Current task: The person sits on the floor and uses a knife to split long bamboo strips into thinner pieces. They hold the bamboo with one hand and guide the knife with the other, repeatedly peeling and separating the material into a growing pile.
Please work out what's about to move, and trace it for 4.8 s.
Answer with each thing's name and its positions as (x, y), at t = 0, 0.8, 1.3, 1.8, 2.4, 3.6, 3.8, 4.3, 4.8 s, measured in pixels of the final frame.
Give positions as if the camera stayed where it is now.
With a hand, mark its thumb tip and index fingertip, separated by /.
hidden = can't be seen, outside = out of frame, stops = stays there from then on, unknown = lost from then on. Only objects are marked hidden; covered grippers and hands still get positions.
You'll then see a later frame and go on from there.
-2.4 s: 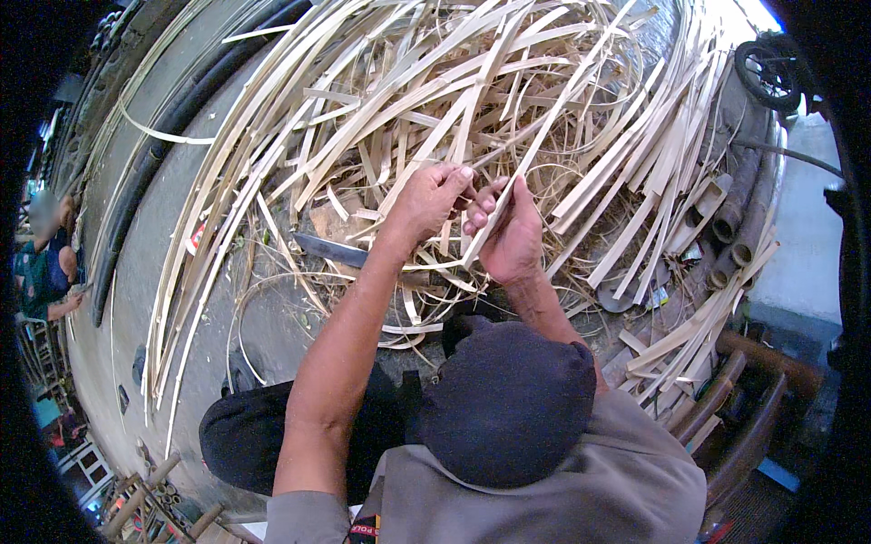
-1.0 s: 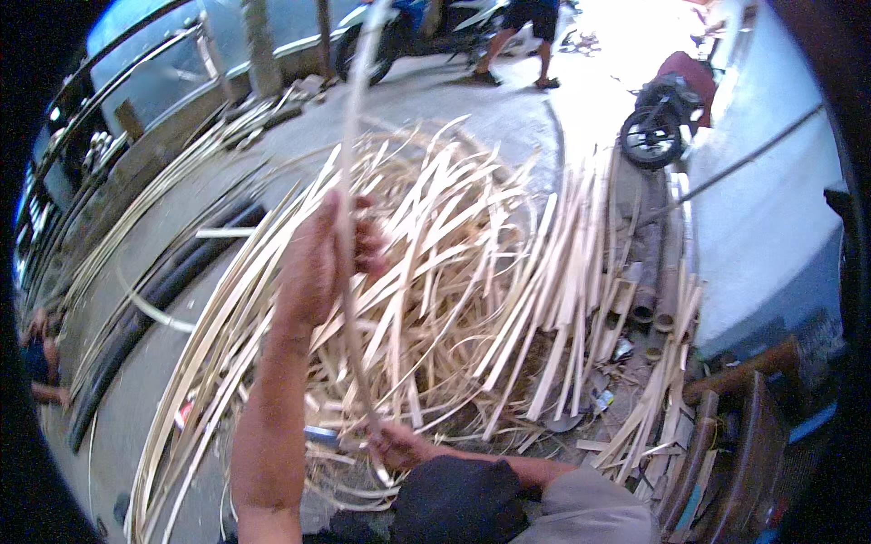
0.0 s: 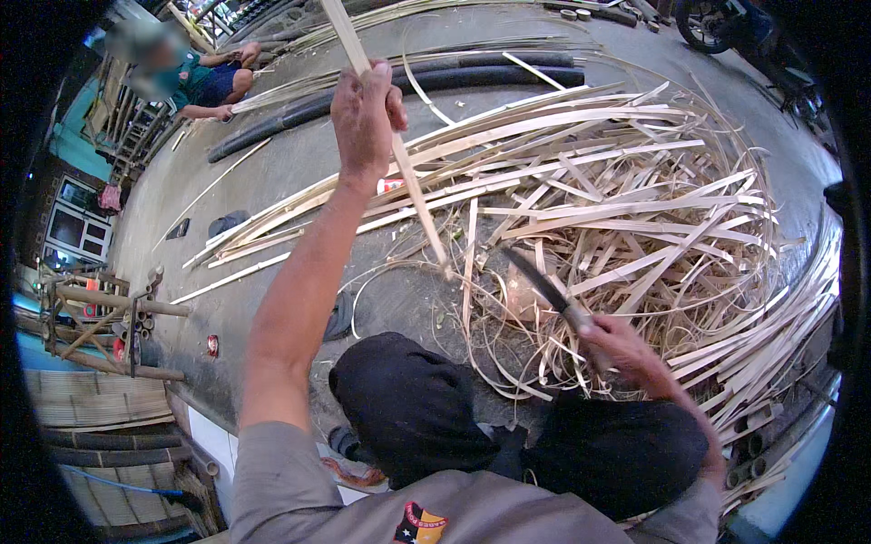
large knife with wooden handle: (558, 302) (398, 253) (396, 292) (391, 283) (323, 290) (396, 282) (363, 266) (387, 282) (387, 276)
flat pale bamboo strip: (384, 116) (294, 195) (290, 256) (288, 260) (292, 262) (291, 262) (287, 264) (292, 265) (292, 258)
left hand: (373, 65)/(388, 76) (267, 158)/(305, 198) (231, 236)/(272, 265) (225, 241)/(270, 266) (224, 240)/(265, 267) (230, 248)/(275, 272) (224, 251)/(269, 275) (230, 249)/(278, 274) (231, 239)/(275, 269)
right hand: (583, 333)/(583, 332) (406, 295)/(421, 284) (391, 311)/(400, 284) (399, 322)/(412, 302) (386, 324)/(400, 294) (401, 311)/(419, 303) (390, 310)/(404, 292) (392, 314)/(410, 307) (389, 307)/(410, 305)

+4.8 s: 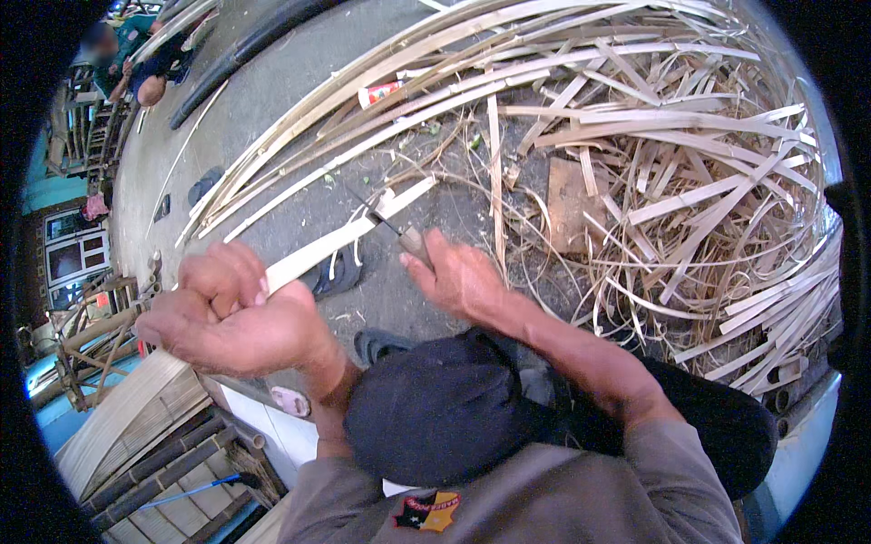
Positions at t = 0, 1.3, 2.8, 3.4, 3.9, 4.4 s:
large knife with wooden handle: (393, 228) (483, 175) (563, 193) (532, 188) (478, 175) (516, 187)
flat pale bamboo strip: (234, 299) (435, 162) (447, 116) (486, 117) (462, 129) (434, 112)
left hand: (135, 333)/(219, 322) (280, 63)/(383, 153) (310, 10)/(399, 121) outside/(443, 110) (331, 1)/(420, 114) (305, 6)/(383, 107)
right hand: (403, 268)/(429, 255) (516, 242)/(531, 225) (552, 222)/(561, 229) (534, 250)/(544, 227) (528, 228)/(537, 212) (514, 240)/(525, 227)

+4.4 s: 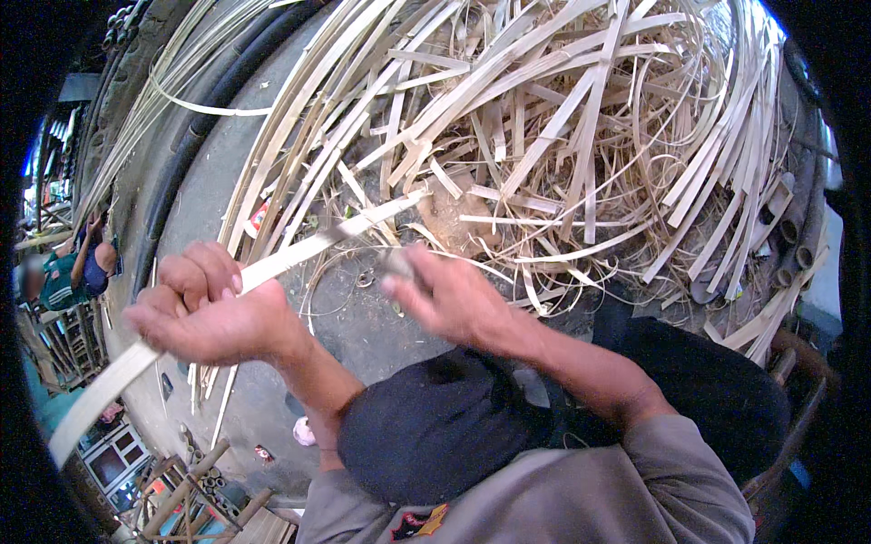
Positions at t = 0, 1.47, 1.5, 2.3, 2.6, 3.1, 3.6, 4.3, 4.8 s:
large knife with wooden handle: (370, 249) (396, 223) (394, 225) (413, 214) (413, 214) (373, 241) (433, 217) (456, 223) (457, 220)
flat pale bamboo strip: (211, 299) (201, 324) (204, 318) (203, 288) (203, 289) (203, 283) (200, 285) (195, 266) (173, 255)
left hand: (116, 315)/(188, 316) (127, 323)/(187, 316) (129, 325)/(190, 317) (118, 302)/(182, 301) (117, 304)/(181, 303) (114, 290)/(182, 294) (117, 293)/(183, 297) (115, 349)/(181, 267) (101, 283)/(156, 229)
right hand: (391, 294)/(402, 272) (426, 253)/(443, 244) (425, 257)/(441, 247) (424, 241)/(447, 233) (416, 261)/(432, 243) (417, 253)/(426, 228) (435, 243)/(455, 234) (470, 251)/(488, 256) (475, 244)/(481, 257)

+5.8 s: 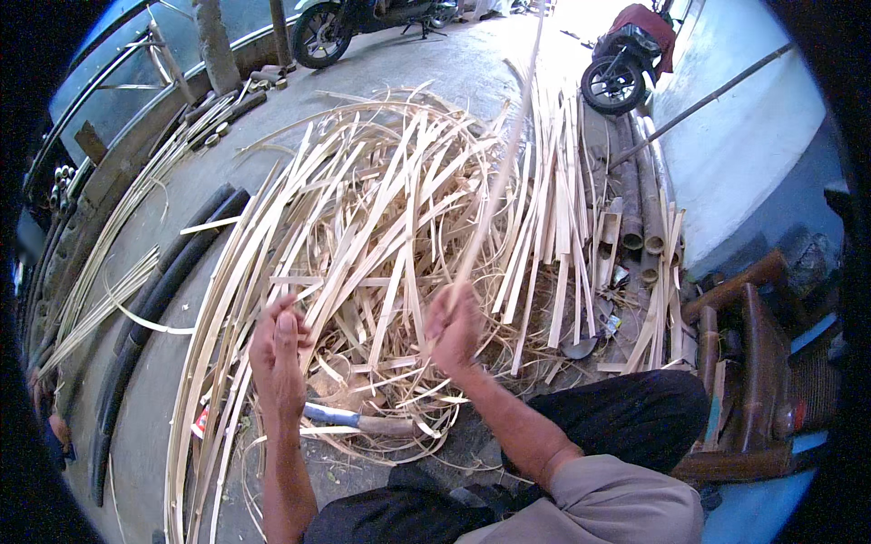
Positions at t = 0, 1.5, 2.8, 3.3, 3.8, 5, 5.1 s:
large knife with wooden handle: (357, 422) (357, 422) (357, 422) (361, 418) (360, 427) (416, 302) (405, 289)
thin flexible bamboo strip: hidden hidden (356, 368) (326, 291) (285, 408) (256, 443) (254, 413)
left hand: (284, 313)/(296, 300) (347, 418)/(359, 423) (295, 318)/(294, 316) (315, 316)/(316, 309) (293, 401)/(286, 409) (252, 463)/(240, 473) (247, 452)/(236, 463)
right hand: (467, 289)/(443, 308) (402, 339)/(404, 322) (324, 428)/(328, 419) (373, 455)/(357, 432) (384, 441)/(371, 417) (440, 327)/(454, 317) (423, 310)/(441, 303)

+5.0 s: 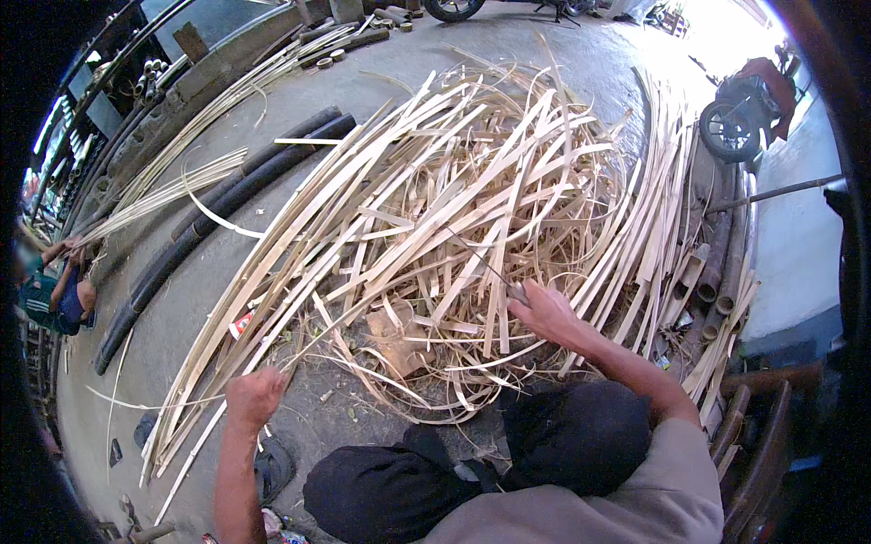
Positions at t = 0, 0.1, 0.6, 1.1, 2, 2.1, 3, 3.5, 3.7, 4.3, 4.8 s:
large knife with wooden handle: (497, 275) (491, 259) (330, 363) (501, 349) (524, 338) (515, 343) (512, 357) (509, 357) (506, 354) (517, 328) (472, 294)
thin flexible bamboo strip: (293, 360) (302, 332) (302, 334) (326, 273) hidden hidden (546, 213) stops
long bamboo strip with nodes: (249, 370) (249, 370) (249, 370) (249, 370) (249, 370) (249, 370) (249, 370) (241, 368) (239, 376) (259, 413) (256, 414)
left hand: (282, 378)/(266, 384) (281, 367)/(266, 373) (295, 355)/(276, 361) (313, 315)/(315, 289) (339, 300)/(325, 279) (347, 297)/(335, 278) (307, 311)/(293, 305) (299, 316)/(289, 317) (297, 326)/(292, 334) (336, 369)/(317, 383) (360, 362)/(339, 350)
right hand: (514, 307)/(529, 302) (504, 285)/(522, 284) (438, 319)/(420, 298) (517, 374)/(524, 362) (541, 369)/(545, 361) (536, 373)/(539, 367) (532, 384)/(539, 380) (530, 384)/(536, 372) (524, 382)/(528, 369) (533, 351)/(540, 347) (494, 311)/(497, 299)

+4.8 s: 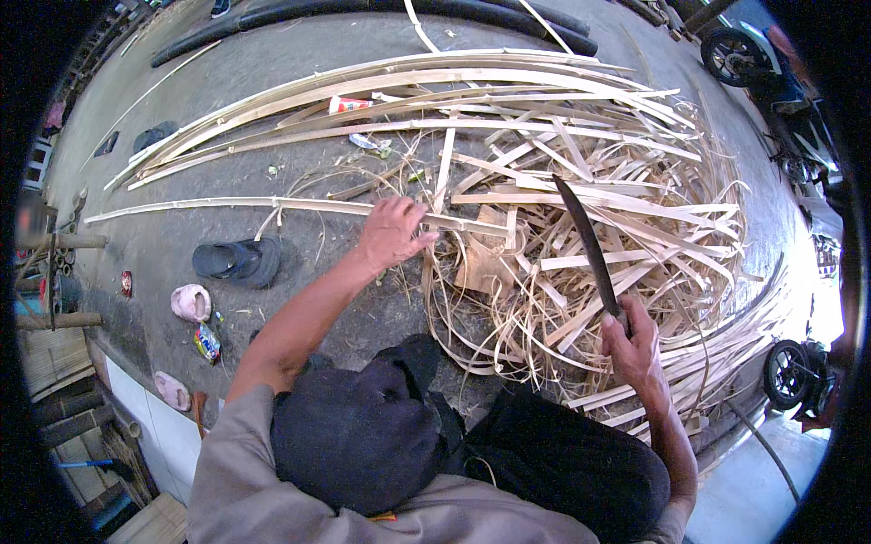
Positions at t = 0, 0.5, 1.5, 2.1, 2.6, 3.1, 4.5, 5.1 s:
large knife with wooden handle: (606, 288) (591, 275) (586, 278) (581, 262) (566, 261) (572, 259) (565, 232) (559, 246)
long bamboo strip with nodes: (306, 204) (293, 207) (491, 224) (488, 216) stops
left hand: (433, 236)/(423, 208) (467, 204)/(465, 189) (543, 227)/(532, 226) (555, 225)/(538, 241) (547, 226)/(536, 237) (546, 228)/(536, 240) (565, 227)/(525, 230) (556, 245)/(522, 244)
right hand: (607, 319)/(613, 310) (589, 293)/(581, 293) (585, 286)/(576, 279) (581, 278)/(566, 268) (569, 277)/(555, 276) (572, 275)/(565, 265) (562, 252)/(559, 249) (559, 259)/(553, 249)

